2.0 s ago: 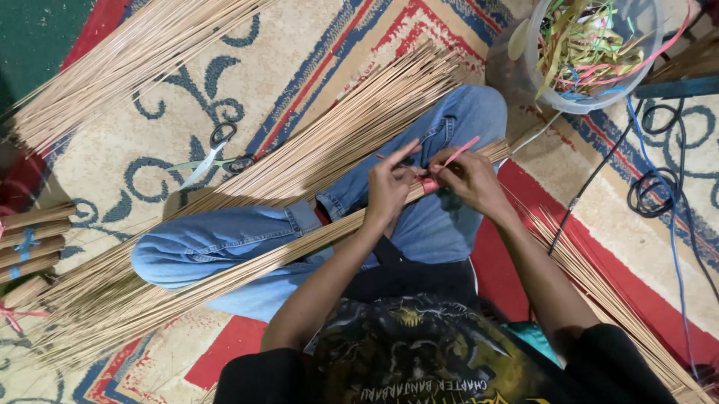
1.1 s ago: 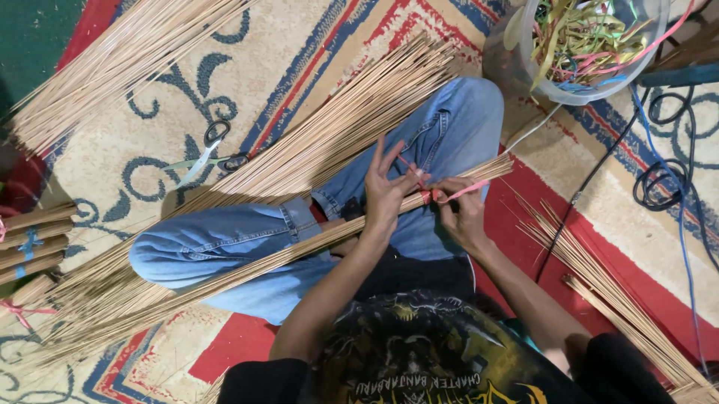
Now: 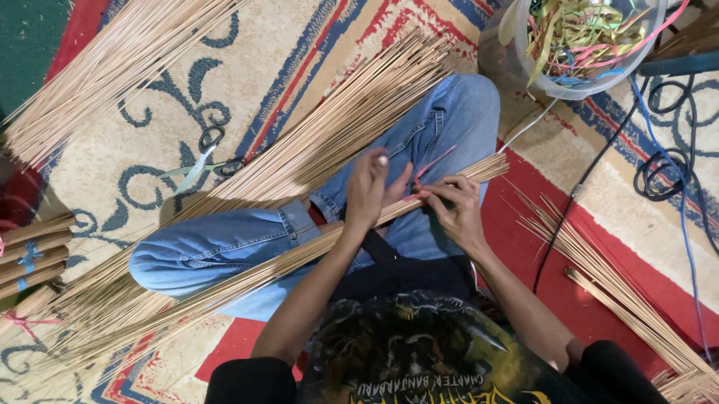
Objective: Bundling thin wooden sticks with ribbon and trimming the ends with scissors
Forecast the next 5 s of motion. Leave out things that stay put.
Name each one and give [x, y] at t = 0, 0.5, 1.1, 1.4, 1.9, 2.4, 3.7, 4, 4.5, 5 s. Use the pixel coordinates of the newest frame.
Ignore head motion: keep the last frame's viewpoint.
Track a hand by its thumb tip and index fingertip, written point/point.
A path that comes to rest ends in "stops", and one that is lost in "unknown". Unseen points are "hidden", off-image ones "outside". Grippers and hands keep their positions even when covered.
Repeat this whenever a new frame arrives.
left hand: [386, 159]/[385, 149] [419, 170]/[425, 177] [423, 175]/[427, 179] [420, 176]/[423, 180] [417, 172]/[419, 178] [416, 174]/[418, 178] [419, 171]/[419, 175] [421, 172]/[422, 177] [424, 177]/[422, 185] [418, 155]/[415, 160]
right hand: [428, 196]/[424, 190] [424, 196]/[422, 192] [425, 182]/[427, 183] [428, 179]/[442, 171] [422, 189]/[439, 198] [424, 191]/[423, 186] [425, 192]/[433, 195] [421, 207]/[424, 193] [430, 219]/[428, 227] [445, 231]/[442, 241]

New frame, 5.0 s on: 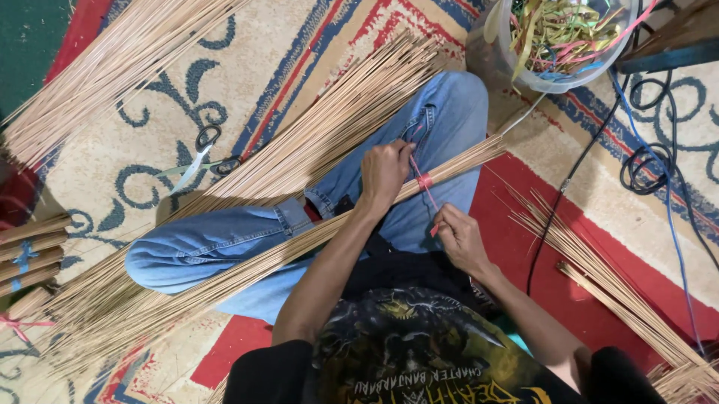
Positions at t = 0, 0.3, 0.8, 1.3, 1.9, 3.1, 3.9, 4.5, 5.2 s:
bundle of thin wooden sticks: [281, 255] [285, 252] [288, 255] [283, 252] [258, 282] [269, 258] [271, 260] [270, 261] [255, 266]
pink ribbon: [424, 182] [424, 183] [424, 183] [424, 186] [398, 212] [385, 179] [389, 183] [395, 185] [384, 175]
left hand: [410, 148]/[408, 154] [409, 151]/[403, 157] [426, 199]/[421, 177] [425, 193]/[421, 184] [394, 233]/[376, 220] [381, 187]/[383, 173] [377, 169]/[381, 175] [389, 173]/[385, 172] [385, 175]/[387, 170]
right hand: [438, 221]/[435, 231] [443, 216]/[440, 227] [433, 189]/[429, 183] [432, 193]/[425, 176] [413, 198]/[417, 183] [396, 203]/[387, 197] [401, 202]/[401, 209] [401, 205]/[395, 199] [389, 167]/[385, 162]

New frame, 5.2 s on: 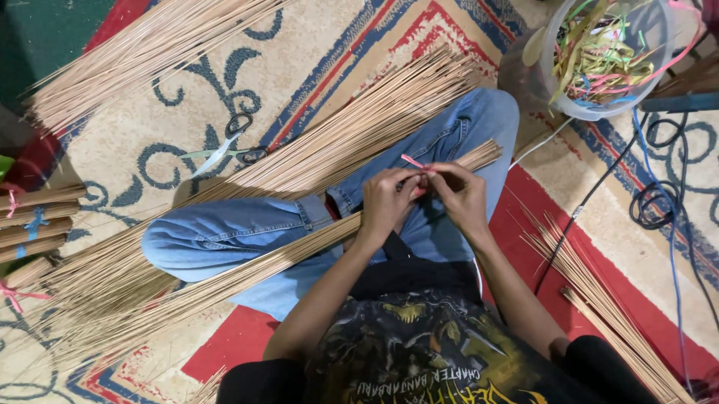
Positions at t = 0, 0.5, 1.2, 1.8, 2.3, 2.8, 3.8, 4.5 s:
bundle of thin wooden sticks: [283, 256] [279, 257] [272, 264] [269, 266] [272, 264] [272, 265] [278, 265] [278, 273]
pink ribbon: [420, 180] [416, 180] [414, 182] [411, 182] [409, 177] [408, 179] [428, 190] [435, 199]
left hand: [420, 180]/[422, 175] [414, 178]/[420, 175] [416, 177]/[415, 179] [413, 175]/[410, 179] [418, 173]/[415, 174] [413, 170]/[413, 173] [413, 159]/[413, 161] [435, 179]/[432, 183]
right hand: [427, 173]/[424, 168] [420, 176]/[420, 171] [422, 176]/[448, 152] [416, 194]/[417, 178] [420, 197]/[411, 189] [418, 188]/[411, 182] [440, 214]/[435, 215] [446, 208]/[432, 222]

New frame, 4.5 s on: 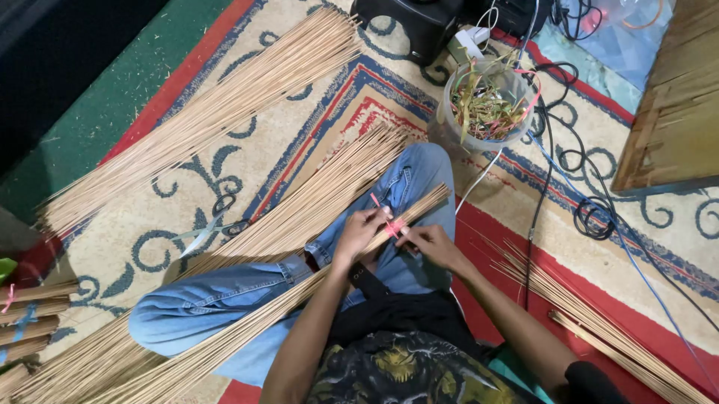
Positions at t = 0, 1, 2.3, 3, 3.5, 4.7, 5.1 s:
bundle of thin wooden sticks: [264, 316] [268, 309] [267, 307] [249, 333] [248, 339] [263, 324] [268, 314]
pink ribbon: [394, 227] [394, 225] [388, 220] [367, 258] [346, 287] [333, 270] [340, 269]
left hand: [390, 210]/[391, 217] [386, 210]/[383, 216] [393, 235]/[388, 223] [369, 273]/[358, 260] [379, 310]/[347, 232] [380, 264]/[374, 259] [387, 248]/[382, 246]
right hand: [402, 230]/[396, 246] [401, 240]/[401, 239] [396, 228]/[393, 223] [398, 230]/[399, 232] [386, 251]/[379, 235] [440, 182]/[404, 153] [444, 186]/[402, 160]

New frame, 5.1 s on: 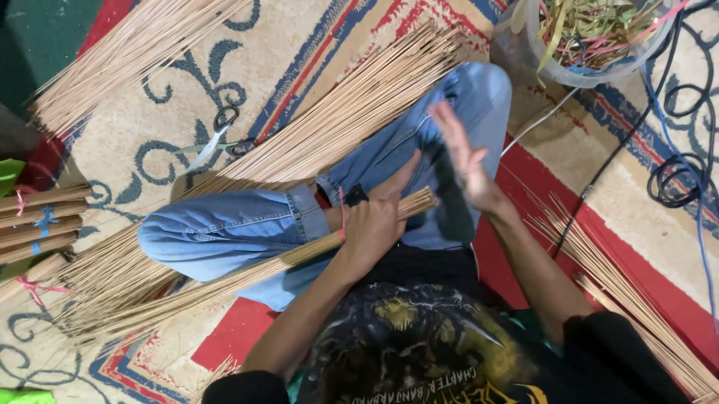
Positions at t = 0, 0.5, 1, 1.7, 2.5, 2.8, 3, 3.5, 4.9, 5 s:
bundle of thin wooden sticks: [258, 272] [257, 272] [257, 286] [232, 302] [221, 277] [225, 268] [212, 276] [213, 270] [218, 262] [220, 262]
pink ribbon: [343, 228] [338, 227] [345, 231] [353, 235] [348, 191] [356, 181] [347, 185] [348, 180] stops
left hand: [400, 211]/[396, 204] [403, 213]/[395, 193] [390, 251]/[373, 207] [338, 257]/[324, 245] [327, 197]/[328, 192] [347, 169]/[348, 169] [340, 169]/[344, 170] [344, 167]/[345, 164] [348, 166]/[350, 162] [348, 166]/[351, 161]
right hand: [489, 157]/[441, 100] [474, 145]/[442, 112] [426, 220]/[416, 191] [380, 229]/[373, 213] [369, 184]/[371, 171] [380, 176]/[367, 159] [361, 195]/[362, 182] [346, 194]/[354, 200] [348, 186]/[349, 178] [350, 186]/[354, 179]

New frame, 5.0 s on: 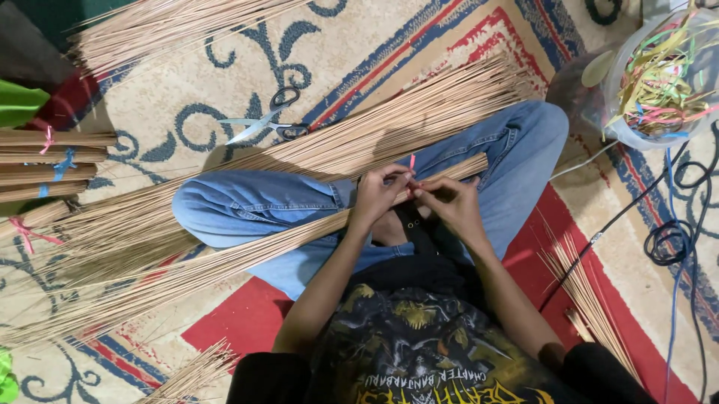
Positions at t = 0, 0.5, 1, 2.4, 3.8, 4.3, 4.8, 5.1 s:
right hand: [412, 195]/[418, 189] [429, 179]/[422, 198] [419, 208]/[423, 205] [409, 190]/[415, 182] [417, 186]/[418, 177] [416, 185]/[439, 179] [410, 189]/[411, 179] [414, 186]/[415, 182]

